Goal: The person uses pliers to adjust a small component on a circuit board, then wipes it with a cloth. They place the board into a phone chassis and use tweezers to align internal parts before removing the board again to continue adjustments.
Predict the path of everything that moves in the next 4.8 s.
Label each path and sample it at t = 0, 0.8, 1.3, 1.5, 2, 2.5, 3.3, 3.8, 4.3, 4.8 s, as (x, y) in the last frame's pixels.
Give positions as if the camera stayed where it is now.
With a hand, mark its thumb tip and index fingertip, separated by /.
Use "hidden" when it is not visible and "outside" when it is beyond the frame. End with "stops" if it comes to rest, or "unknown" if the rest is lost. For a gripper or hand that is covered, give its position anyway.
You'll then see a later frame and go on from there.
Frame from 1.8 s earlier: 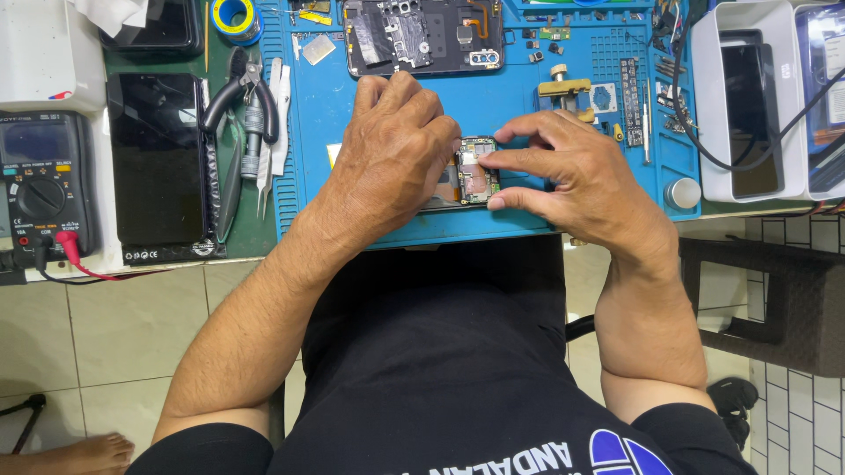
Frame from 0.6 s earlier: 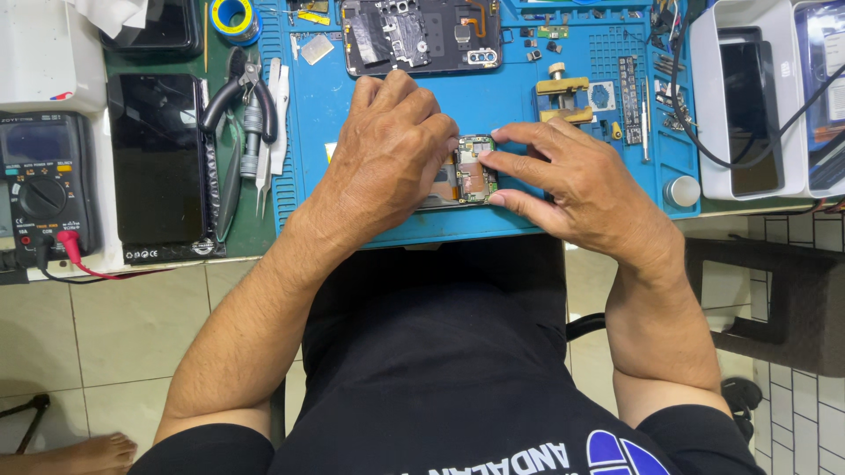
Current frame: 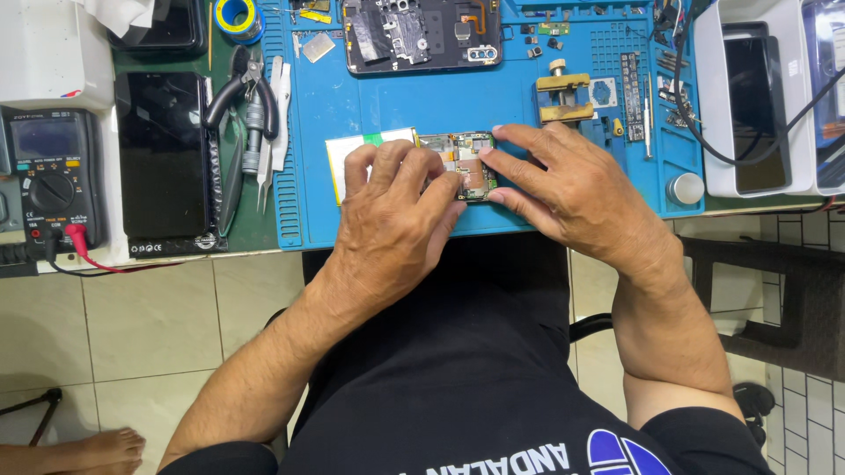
left hand: (459, 196)/(450, 184) (464, 187)/(476, 172) (467, 199)/(477, 194) (466, 200)/(477, 195) (465, 198)/(476, 201) (472, 190)/(477, 170) (470, 179)/(478, 175) (461, 185)/(479, 182) (459, 186)/(472, 185) (456, 172)/(453, 178)

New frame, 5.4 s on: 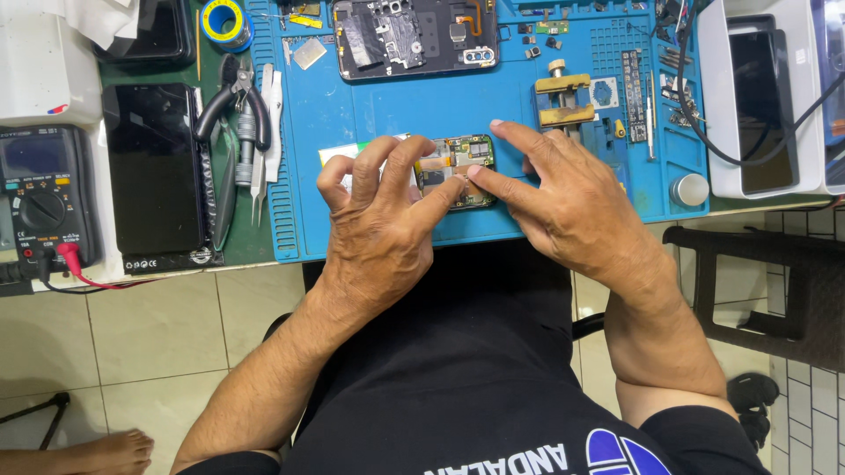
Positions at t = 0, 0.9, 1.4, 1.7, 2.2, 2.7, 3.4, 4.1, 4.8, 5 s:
left hand: (415, 184)/(464, 173) (452, 181)/(469, 162) (458, 197)/(471, 166) (456, 191)/(469, 157) (461, 193)/(466, 162) (465, 200)/(466, 159) (465, 197)/(466, 159) (465, 206)/(455, 147) stops
right hand: (505, 191)/(469, 167) (522, 170)/(483, 155) (520, 163)/(486, 146) (522, 163)/(485, 151) (521, 160)/(485, 150) (521, 148)/(484, 132) (516, 147)/(487, 131) (531, 142)/(511, 106) (541, 209)/(501, 119) (527, 230)/(492, 129)

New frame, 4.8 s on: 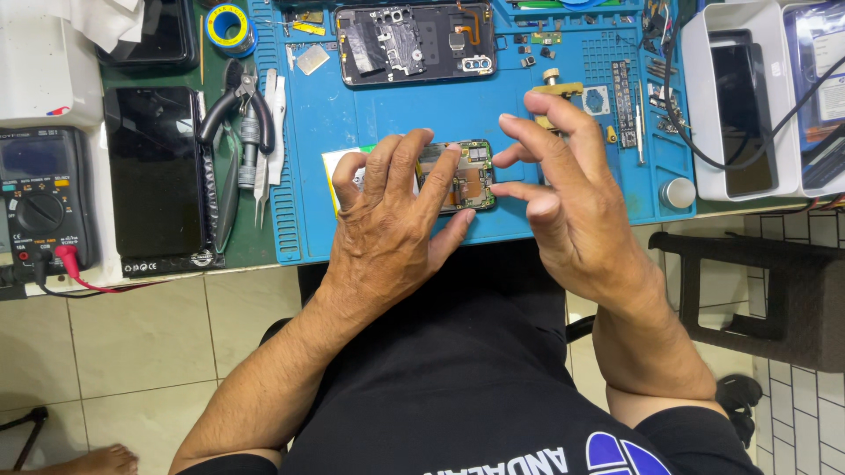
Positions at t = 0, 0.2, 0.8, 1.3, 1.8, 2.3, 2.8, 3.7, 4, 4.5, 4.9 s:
right hand: (548, 206)/(504, 123) (534, 226)/(495, 132) (512, 249)/(474, 130) (499, 184)/(462, 93) (515, 132)/(506, 75) (507, 144)/(487, 136) (488, 158)/(477, 151) (483, 153)/(483, 157) (492, 165)/(486, 160) (484, 170)/(469, 140) (488, 214)/(457, 149)

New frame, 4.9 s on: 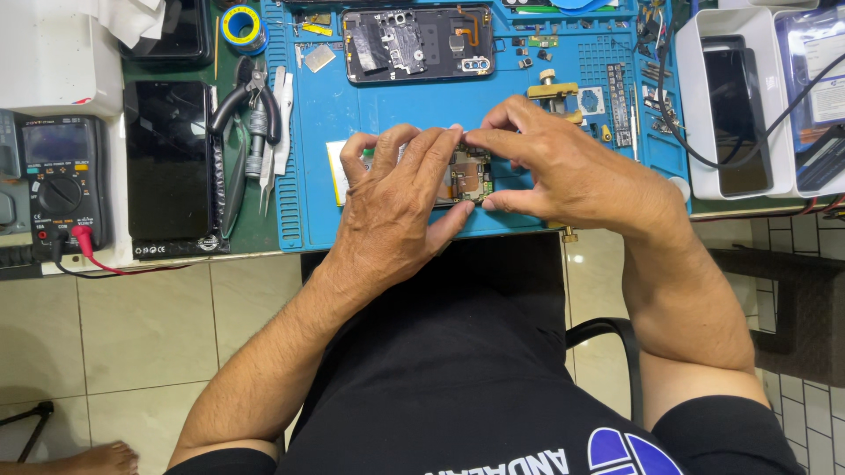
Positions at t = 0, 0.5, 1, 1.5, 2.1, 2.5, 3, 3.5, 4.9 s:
metal tweezers: (267, 166) (267, 166) (267, 166) (267, 166) (267, 166) (267, 166) hidden hidden (251, 130)
left hand: (469, 201)/(455, 130) (467, 205)/(453, 131) (469, 198)/(452, 131) (468, 193)/(461, 154) (468, 183)/(468, 164) (468, 188)/(466, 165) (390, 170)/(379, 151) (258, 160)/(247, 176) (242, 169)/(283, 150)
right hand: (484, 205)/(453, 141) (485, 204)/(461, 144) (483, 201)/(466, 148) (485, 200)/(466, 152) (491, 198)/(473, 145) (493, 195)/(471, 156) stops

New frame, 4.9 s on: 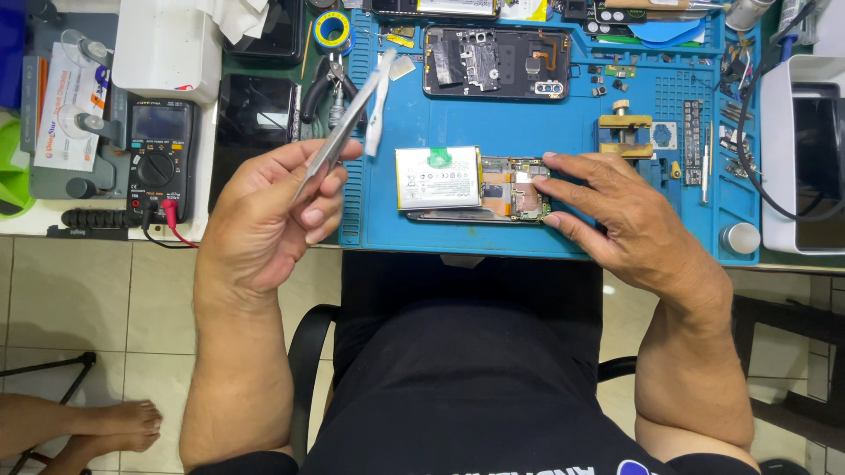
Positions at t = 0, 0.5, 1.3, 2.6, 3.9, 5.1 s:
metal tweezers: (341, 132) (315, 83) (284, 83) (396, 112) (495, 232) (493, 231)
left hand: (329, 167)/(363, 153) (322, 139)/(338, 100) (293, 121)/(312, 71) (395, 154)/(429, 140) (520, 230)/(519, 219) (518, 232)/(516, 221)

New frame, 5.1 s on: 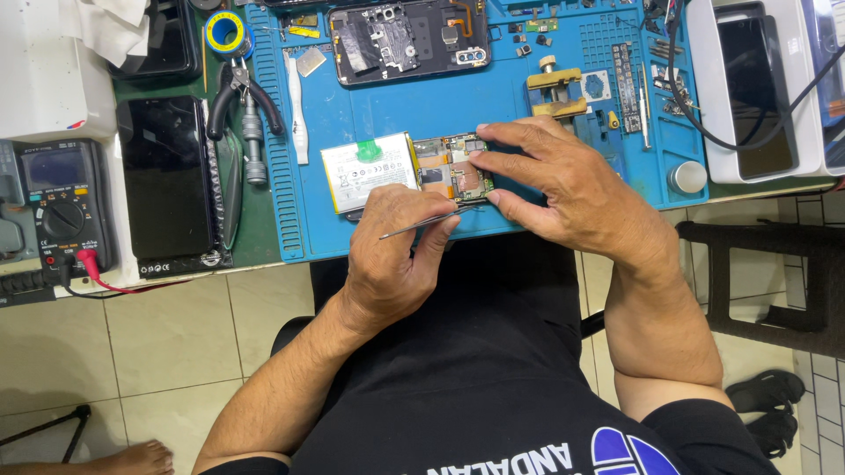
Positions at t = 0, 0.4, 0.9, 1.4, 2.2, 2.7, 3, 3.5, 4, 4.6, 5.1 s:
metal tweezers: (426, 222) (426, 222) (420, 222) (402, 221) (310, 189) (321, 187) (328, 179) (328, 176) (322, 181) (291, 146) (296, 126)
left hand: (453, 217)/(448, 207) (454, 218)/(449, 208) (452, 217)/(447, 207) (436, 217)/(432, 207) (347, 200)/(347, 186) (348, 188)/(346, 173) (354, 180)/(351, 164) (352, 180)/(350, 165) (348, 187)/(349, 171) (318, 173)/(315, 159) (302, 164)/(286, 163)
right hand: (491, 197)/(471, 156) (495, 191)/(470, 156) (494, 187)/(473, 157) (500, 185)/(471, 165) (494, 171)/(455, 144) (495, 163)/(460, 142) (482, 163)/(460, 141) (473, 180)/(459, 148) (476, 182)/(466, 151) (487, 173)/(467, 146) (506, 147)/(495, 134)

